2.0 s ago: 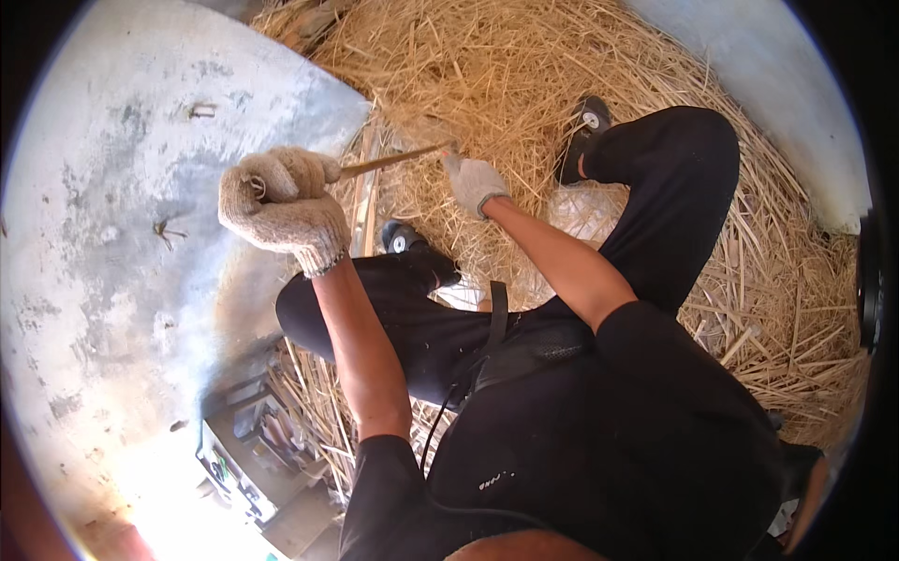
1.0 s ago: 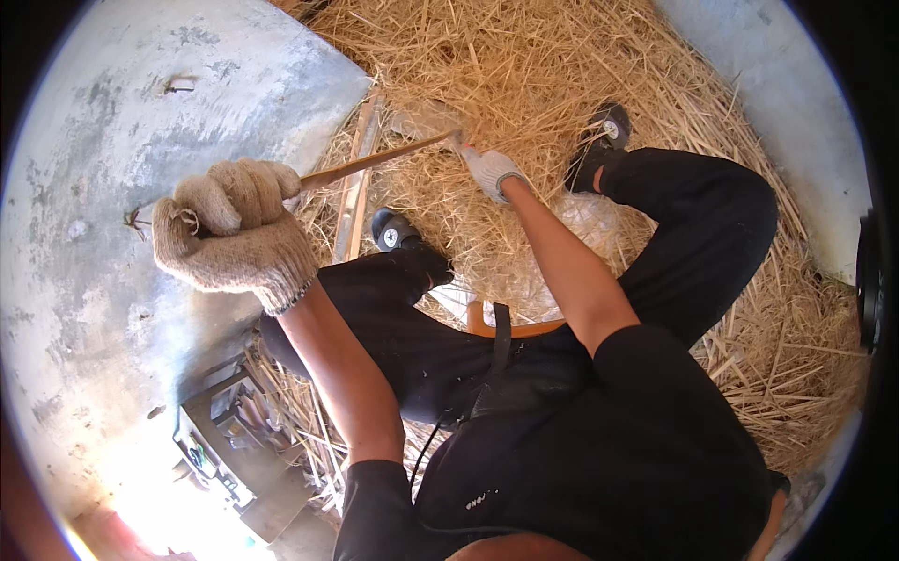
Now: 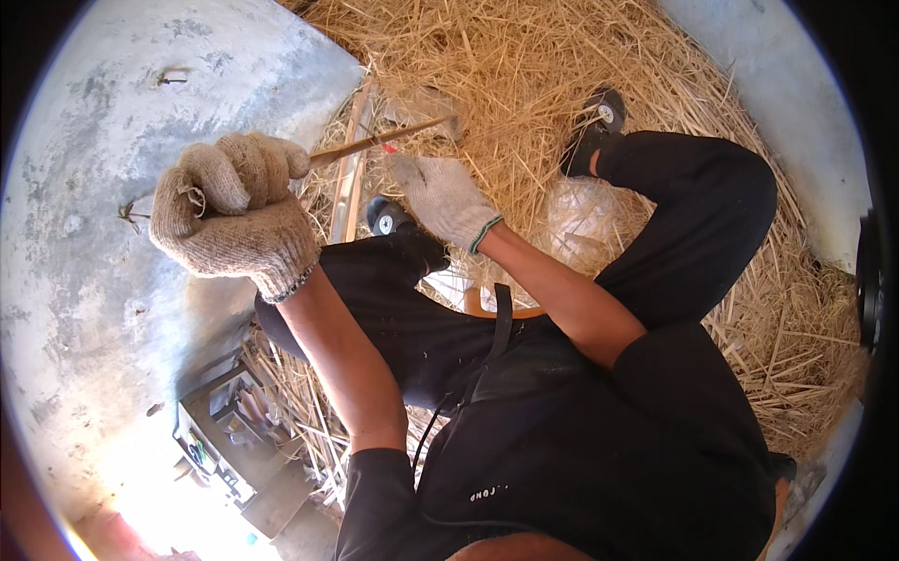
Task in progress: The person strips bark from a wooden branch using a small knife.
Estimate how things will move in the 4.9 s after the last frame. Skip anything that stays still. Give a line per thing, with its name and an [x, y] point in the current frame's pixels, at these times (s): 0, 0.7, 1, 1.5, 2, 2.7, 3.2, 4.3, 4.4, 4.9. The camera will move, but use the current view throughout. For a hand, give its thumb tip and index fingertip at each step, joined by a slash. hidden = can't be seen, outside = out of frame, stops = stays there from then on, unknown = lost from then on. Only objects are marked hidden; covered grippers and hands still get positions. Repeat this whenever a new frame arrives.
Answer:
thin wooden branch: [337, 153] [320, 183] [367, 181] [347, 106] [320, 146] [324, 145] [325, 135] [304, 145] [305, 149] [320, 137]
small red-handled knife: [388, 147] [409, 128] [450, 127] [471, 147] [377, 146] [416, 123] [438, 118] [393, 125] [385, 127] [480, 169]
left hand: [176, 178]/[221, 213] [171, 200]/[200, 232] [204, 157]/[243, 199] [173, 105]/[215, 150] [174, 155]/[215, 191] [168, 149]/[209, 183] [167, 126]/[204, 175] [163, 134]/[198, 179] [162, 139]/[197, 182] [167, 123]/[216, 167]
right hand: [388, 163]/[412, 187] [408, 123]/[429, 138] [444, 133]/[465, 142] [477, 145]/[491, 158] [376, 157]/[396, 180] [418, 132]/[434, 154] [437, 122]/[454, 143] [391, 140]/[413, 160] [380, 139]/[401, 160] [473, 161]/[483, 171]

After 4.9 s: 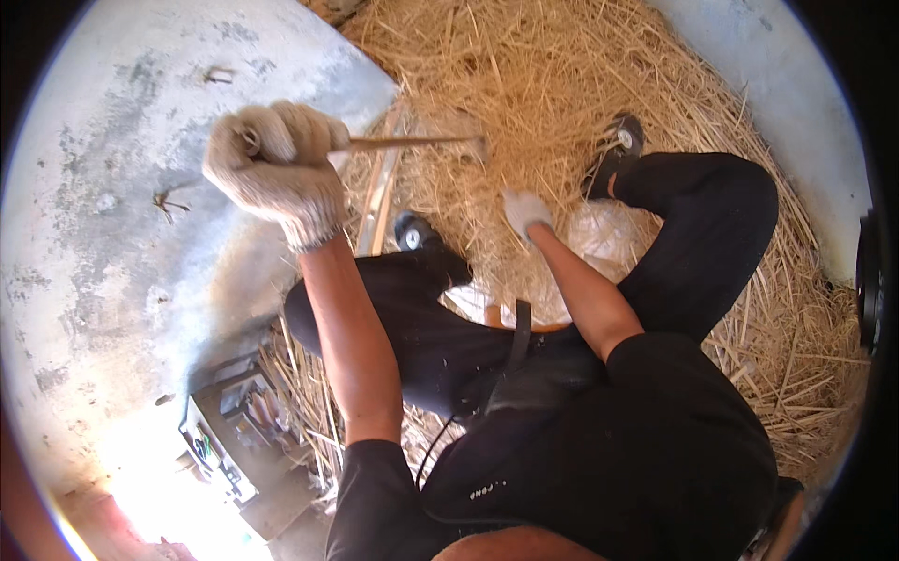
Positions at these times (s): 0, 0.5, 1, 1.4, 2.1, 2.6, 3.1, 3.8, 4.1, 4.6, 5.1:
thin wooden branch: [371, 143] [399, 131] [374, 137] [365, 144] [378, 135] [376, 139] [359, 141] [368, 132] [364, 135] [357, 135] [367, 142]
small red-handled knife: [506, 191] [491, 157] [456, 142] [389, 151] [449, 139] [506, 165] [410, 139] [417, 146] [438, 148] [419, 143] [472, 136]
left hand: [232, 113]/[274, 159] [243, 104]/[290, 153] [229, 119]/[264, 170] [220, 129]/[259, 172] [236, 109]/[274, 158] [231, 120]/[269, 171] [217, 121]/[251, 166] [222, 110]/[259, 159] [213, 123]/[254, 168] [208, 123]/[243, 166] [209, 130]/[253, 168]
right hand: [499, 183]/[508, 193] [484, 151]/[496, 175] [454, 151]/[467, 167] [384, 164]/[402, 186] [449, 151]/[458, 173] [497, 158]/[502, 187] [413, 159]/[420, 152] [430, 160]/[434, 155] [450, 168]/[462, 169] [432, 154]/[439, 162] [476, 140]/[476, 164]

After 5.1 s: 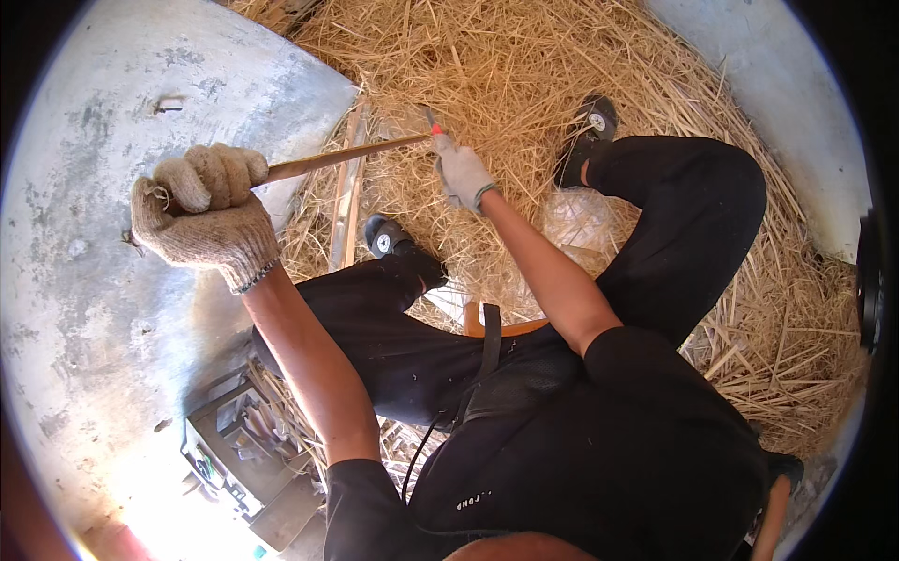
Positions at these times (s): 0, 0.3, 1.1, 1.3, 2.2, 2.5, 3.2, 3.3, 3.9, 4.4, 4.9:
thin wooden branch: [306, 165] [308, 161] [300, 163] [297, 165] [313, 159] [292, 169] [295, 168] [291, 157] [297, 149] [328, 149] [340, 161]
small red-handled knife: [435, 130] [438, 137] [386, 147] [384, 147] [480, 177] [422, 136] [447, 111] [430, 99] [398, 117] [432, 146] [438, 156]
left hand: [142, 181]/[192, 212] [150, 174]/[199, 208] [149, 159]/[196, 203] [153, 167]/[196, 210] [155, 158]/[204, 205] [144, 182]/[189, 203] [143, 170]/[192, 198] [136, 165]/[189, 157] [134, 165]/[184, 165] [143, 194]/[217, 224] [154, 205]/[231, 257]
right hand: [440, 135]/[442, 158] [439, 141]/[445, 172] [389, 168]/[401, 181] [390, 161]/[406, 181] [469, 176]/[480, 188] [420, 144]/[435, 163] [440, 120]/[450, 143] [428, 113]/[433, 138] [405, 142]/[409, 171] [422, 158]/[441, 179] [435, 166]/[447, 194]

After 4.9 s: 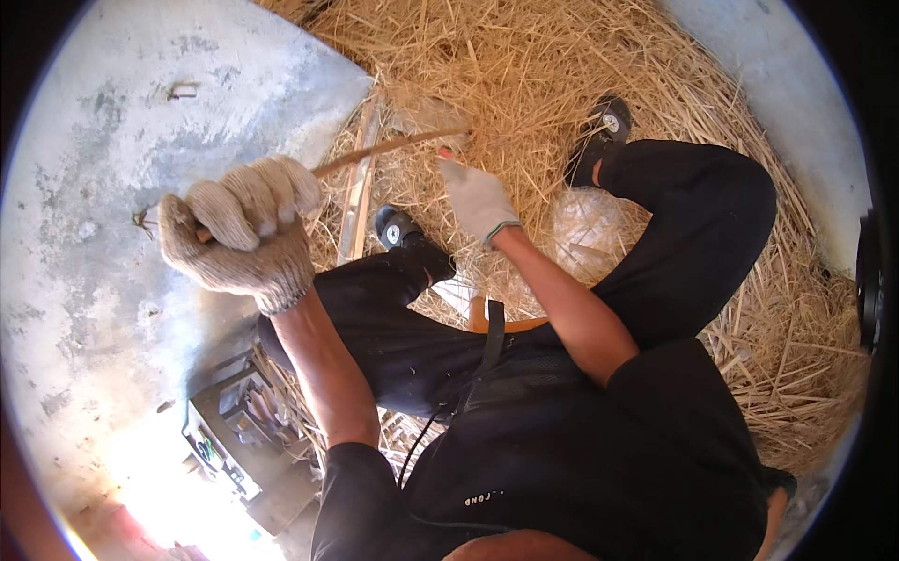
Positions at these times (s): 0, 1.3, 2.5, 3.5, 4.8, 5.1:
thin wooden branch: [346, 160] [326, 198] [329, 190] [327, 191] [308, 196] [314, 189]
small red-handled knife: [445, 153] [386, 173] [413, 153] [457, 146] [397, 163] [457, 147]
left hand: [167, 200]/[240, 250] [188, 267]/[238, 292] [185, 254]/[243, 285] [189, 243]/[247, 277] [183, 255]/[239, 282] [183, 241]/[244, 269]
right hand: [442, 163]/[455, 190] [389, 187]/[410, 195] [419, 166]/[432, 178] [458, 152]/[471, 171] [404, 177]/[416, 179] [453, 152]/[470, 177]

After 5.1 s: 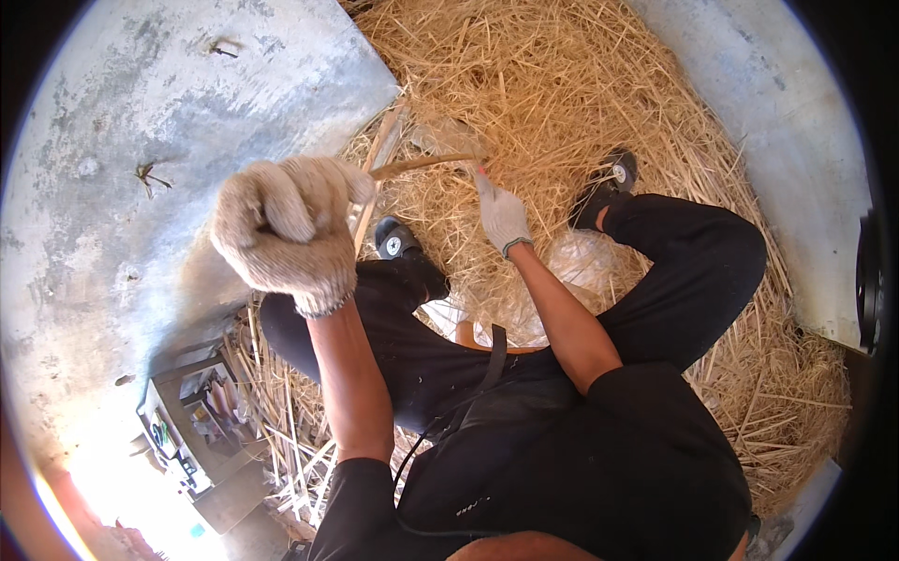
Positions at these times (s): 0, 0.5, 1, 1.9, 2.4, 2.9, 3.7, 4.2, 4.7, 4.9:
thin wooden branch: [393, 168] [399, 171] [368, 174] [371, 175] [376, 177] [376, 186] [396, 169] [381, 184] [392, 175] [389, 171]
small red-handled knife: [480, 170] [487, 174] [438, 172] [430, 153] [432, 170] [455, 157] [503, 161] [431, 186] [463, 172] [480, 167]
left hand: [227, 183]/[289, 234] [226, 187]/[286, 238] [212, 200]/[258, 244] [218, 193]/[265, 234] [231, 192]/[269, 233] [241, 182]/[270, 228] [224, 180]/[273, 229] [222, 183]/[275, 221] [217, 186]/[290, 215] [217, 178]/[284, 213]
right hand: [479, 174]/[485, 202] [489, 176]/[498, 203] [437, 186]/[448, 194] [444, 159]/[450, 200] [439, 180]/[454, 214] [454, 169]/[467, 191] [498, 160]/[494, 192] [434, 197]/[450, 222] [462, 176]/[471, 206] [474, 172]/[482, 197]

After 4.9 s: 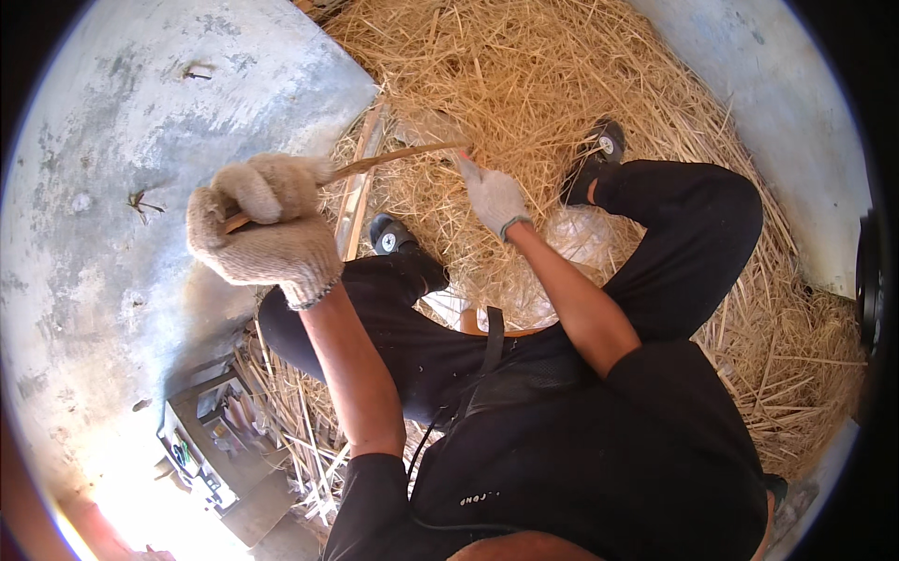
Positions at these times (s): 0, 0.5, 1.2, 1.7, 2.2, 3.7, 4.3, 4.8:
thin wooden branch: [357, 167] [368, 161] [354, 172] [375, 163] [365, 168] [378, 187] [374, 185] [342, 194]
small red-handled knife: [462, 154] [482, 160] [435, 142] [430, 150] [433, 153] [501, 206] [426, 168] [435, 170]
left hand: [196, 196]/[262, 221] [191, 191]/[265, 227] [194, 213]/[256, 233] [212, 200]/[282, 225] [208, 196]/[276, 223] [220, 207]/[285, 231] [254, 223]/[295, 254] [217, 233]/[265, 255]
right hand: [456, 160]/[468, 184] [478, 154]/[494, 179] [443, 158]/[457, 173] [440, 166]/[444, 189] [441, 161]/[446, 198] [489, 200]/[505, 210] [427, 194]/[438, 196] [440, 178]/[446, 190]

